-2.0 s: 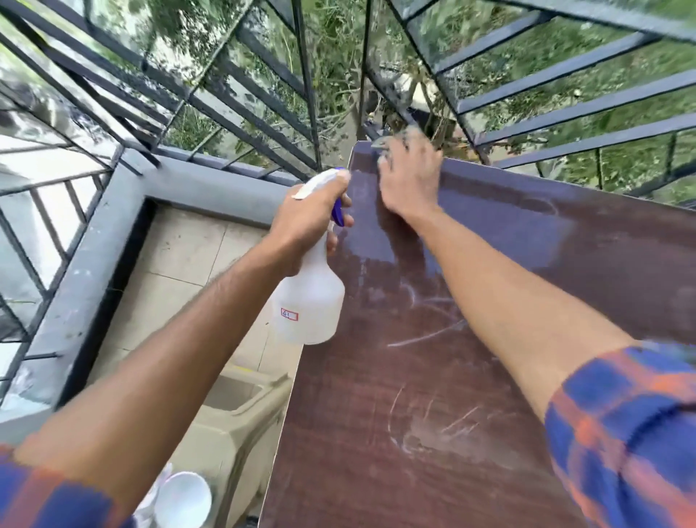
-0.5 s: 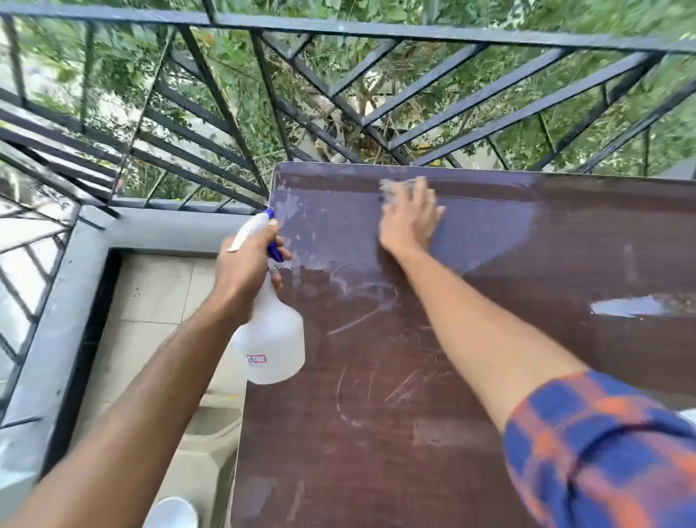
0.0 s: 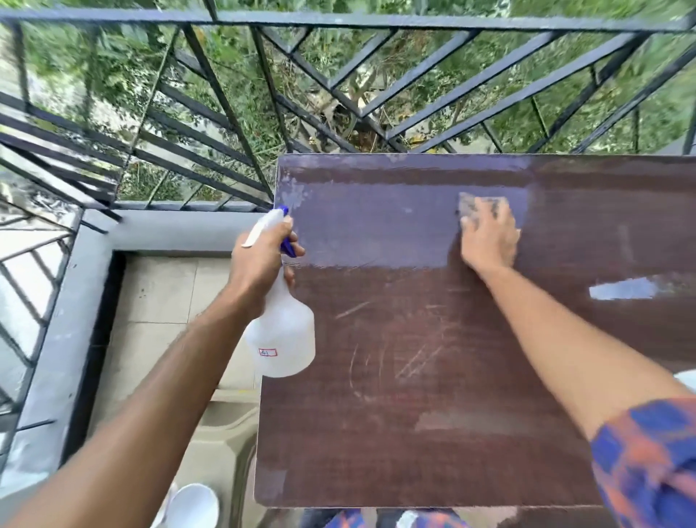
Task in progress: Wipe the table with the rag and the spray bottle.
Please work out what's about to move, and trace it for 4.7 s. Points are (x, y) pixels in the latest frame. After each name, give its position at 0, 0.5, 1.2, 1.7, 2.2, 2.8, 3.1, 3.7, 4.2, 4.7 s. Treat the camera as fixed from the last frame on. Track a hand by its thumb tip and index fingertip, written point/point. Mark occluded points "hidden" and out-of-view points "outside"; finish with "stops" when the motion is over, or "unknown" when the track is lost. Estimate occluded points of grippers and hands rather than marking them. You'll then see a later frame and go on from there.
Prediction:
white spray bottle with blue nozzle: (280, 314) (287, 326) (308, 372) (302, 399) (283, 441) (299, 510) outside outside outside outside
grey checked rag: (476, 207) (334, 306) (368, 354) (340, 339) (472, 324) (543, 398) (324, 428) (542, 457) (309, 488) (339, 496)
left hand: (287, 221)/(293, 239) (301, 234)/(307, 246) (336, 281)/(340, 298) (333, 304)/(338, 319) (317, 342)/(321, 362) (325, 399)/(332, 415) (343, 440)/(349, 449) (371, 462)/(382, 483) (284, 492)/(297, 501) (229, 490)/(239, 498)
right hand: (468, 220)/(475, 205) (339, 331)/(329, 305) (369, 376)/(361, 354) (346, 360)/(338, 337) (456, 343)/(469, 319) (528, 414)/(535, 391) (317, 459)/(312, 424) (525, 478)/(530, 449) (328, 518)/(305, 491) (358, 520)/(332, 501)

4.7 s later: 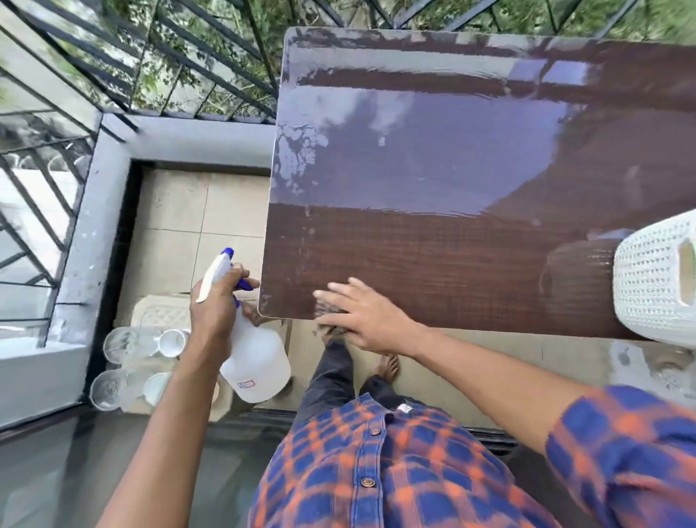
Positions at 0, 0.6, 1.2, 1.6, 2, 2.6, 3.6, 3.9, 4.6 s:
white spray bottle with blue nozzle: (249, 345) (218, 301) (210, 190) (224, 151) (240, 119) (259, 137) (314, 237) (328, 247) (396, 288)
grey checked rag: (328, 316) (304, 166) (289, 79) (281, 146) (295, 25) hidden (503, 144) (475, 188) (406, 296)
left hand: (239, 267)/(247, 274) (203, 231)/(212, 236) (219, 128)/(219, 122) (231, 86)/(232, 73) (248, 53)/(253, 62) (275, 65)/(282, 75) (332, 158)/(333, 157) (345, 170)/(348, 175) (422, 213)/(429, 216)
right hand: (343, 334)/(323, 319) (302, 179)/(294, 168) (288, 94)/(281, 85) (284, 158)/(278, 156) (292, 41)/(292, 30) (287, 117)/(283, 102) (484, 159)/(495, 152) (335, 274)/(324, 252) (408, 321)/(397, 297)

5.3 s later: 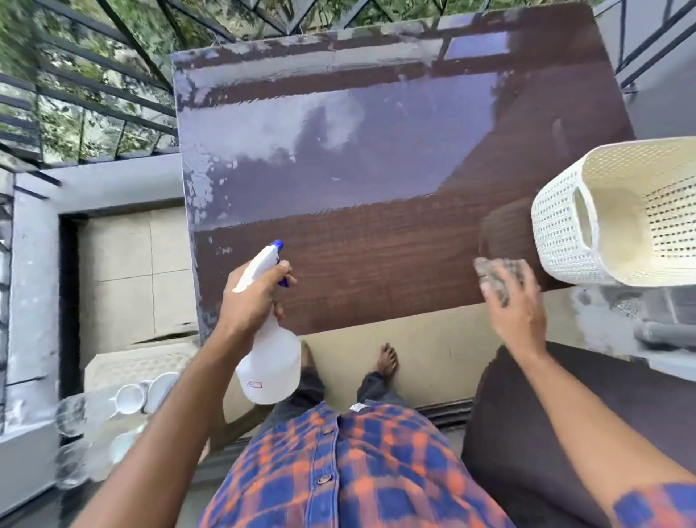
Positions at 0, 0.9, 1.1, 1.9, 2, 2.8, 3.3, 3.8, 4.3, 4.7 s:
white spray bottle with blue nozzle: (269, 343) (127, 385) (138, 360) (144, 180) (153, 174) (170, 201) (161, 257) (157, 318) (165, 340) (180, 341)
grey checked rag: (498, 274) (210, 212) (216, 291) (174, 68) (201, 53) (245, 151) (275, 170) (307, 191) (425, 270) (276, 311)
left hand: (284, 265)/(289, 270) (122, 311)/(125, 315) (131, 289)/(133, 286) (133, 115)/(137, 115) (142, 109)/(146, 111) (176, 129)/(179, 130) (173, 181)/(174, 178) (177, 241)/(179, 241) (186, 265)/(193, 265) (203, 268)/(208, 269)
right hand: (484, 284)/(492, 267) (207, 224)/(199, 206) (219, 311)/(202, 299) (174, 85)/(170, 72) (198, 64)/(200, 51) (243, 166)/(241, 148) (198, 256)/(198, 232) (292, 212)/(302, 193) (409, 284)/(418, 264) (275, 327)/(270, 309)

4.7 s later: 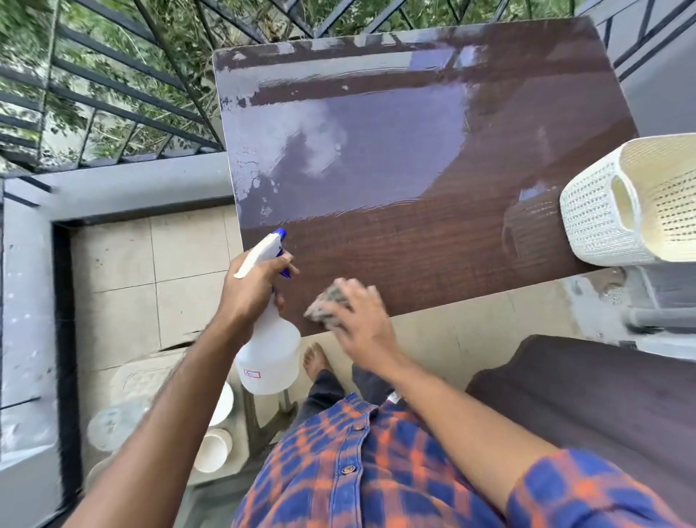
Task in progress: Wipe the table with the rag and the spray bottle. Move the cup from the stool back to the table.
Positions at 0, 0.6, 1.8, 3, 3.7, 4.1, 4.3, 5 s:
white spray bottle with blue nozzle: (268, 332) (386, 295) (686, 172) outside hidden hidden hidden hidden
grey checked rag: (328, 306) (491, 216) outside outside hidden hidden hidden hidden
white bowl: (220, 404) (220, 404) (220, 404) (220, 404) (220, 404) (220, 404) (220, 404) (205, 404)
left hand: (286, 259)/(291, 260) (404, 231)/(404, 238) outside outside (282, 331)/(281, 326) (228, 453)/(224, 453) (235, 467)/(224, 478) (222, 441)/(203, 471)
right hand: (334, 320)/(327, 303) (494, 230)/(497, 210) outside outside (318, 281)/(320, 278) (207, 403)/(211, 397) (206, 425)/(187, 399) (220, 428)/(192, 378)

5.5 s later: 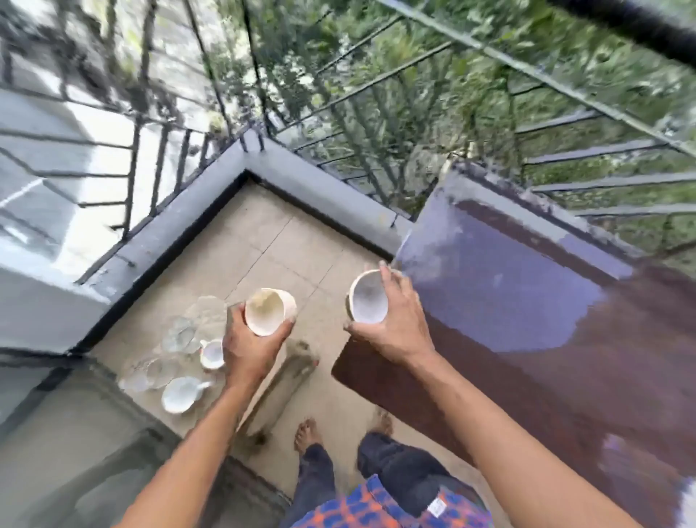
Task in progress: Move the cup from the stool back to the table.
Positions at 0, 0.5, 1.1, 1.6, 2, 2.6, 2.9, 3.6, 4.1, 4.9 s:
small cream-yellow cup: (268, 311) (488, 239) (496, 223) stops
white bowl: (370, 297) (547, 267) (554, 239) stops
pale green teacup: (182, 395) (182, 395) (182, 395) (182, 395) (182, 395) (180, 397) (181, 385) (438, 265) (493, 256) (482, 258)
small white mug: (214, 354) (214, 354) (214, 354) (214, 354) (214, 354) (217, 357) (237, 333) (539, 296) stops
left hand: (294, 321)/(256, 311) (505, 255)/(478, 236) (496, 247)/(466, 205) (267, 338)/(263, 337) (207, 433)/(173, 437) (206, 393)/(172, 397) (208, 387)/(174, 383) (451, 292)/(434, 259) (507, 278)/(487, 248) (303, 331)/(303, 315)
right hand: (343, 326)/(382, 264) (520, 275)/(566, 249) (540, 242)/(583, 227) (410, 312)/(407, 318) (238, 375)/(233, 352) (209, 373)/(214, 345) (222, 350)/(237, 324) (515, 297)/(541, 280) (526, 296)/(552, 278) (397, 345)/(399, 346)

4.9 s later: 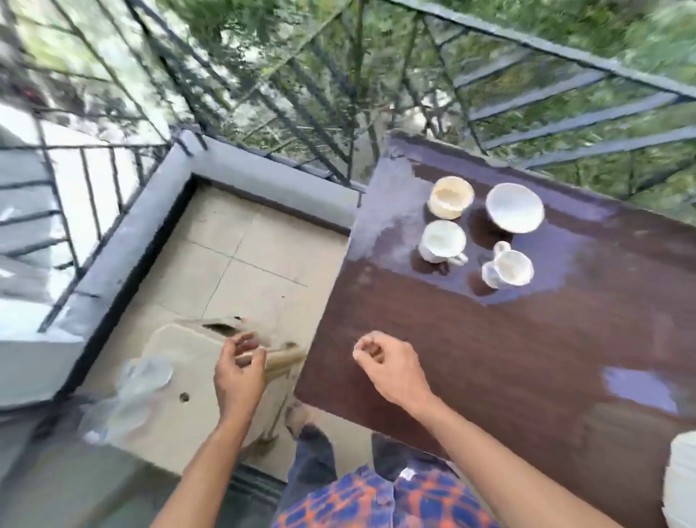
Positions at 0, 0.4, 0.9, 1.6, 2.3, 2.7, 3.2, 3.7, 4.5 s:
smooth clear glass: (106, 423) (106, 423) (114, 416) (124, 331) (599, 277) (618, 226) (607, 228) (602, 234) (602, 234)
patterned clear glass: (145, 377) (145, 377) (140, 376) (232, 292) (662, 292) (668, 252) (658, 247) (669, 255) (669, 255)
cream perforated plastic basket: (682, 479) (682, 479) (682, 479) (682, 479) (682, 479) (682, 479) (682, 479) (682, 479) outside
left hand: (258, 354)/(254, 338) (152, 455)/(118, 457) (144, 418)/(98, 411) (150, 343)/(109, 312) (604, 313)/(602, 246) (626, 256)/(614, 208) (610, 255)/(604, 203) (622, 313)/(617, 295) outside
right hand: (356, 355)/(357, 356) (171, 405)/(163, 379) (150, 394)/(118, 367) (223, 321)/(223, 262) (647, 305)/(676, 257) (659, 263)/(685, 224) (645, 250)/(679, 215) outside outside

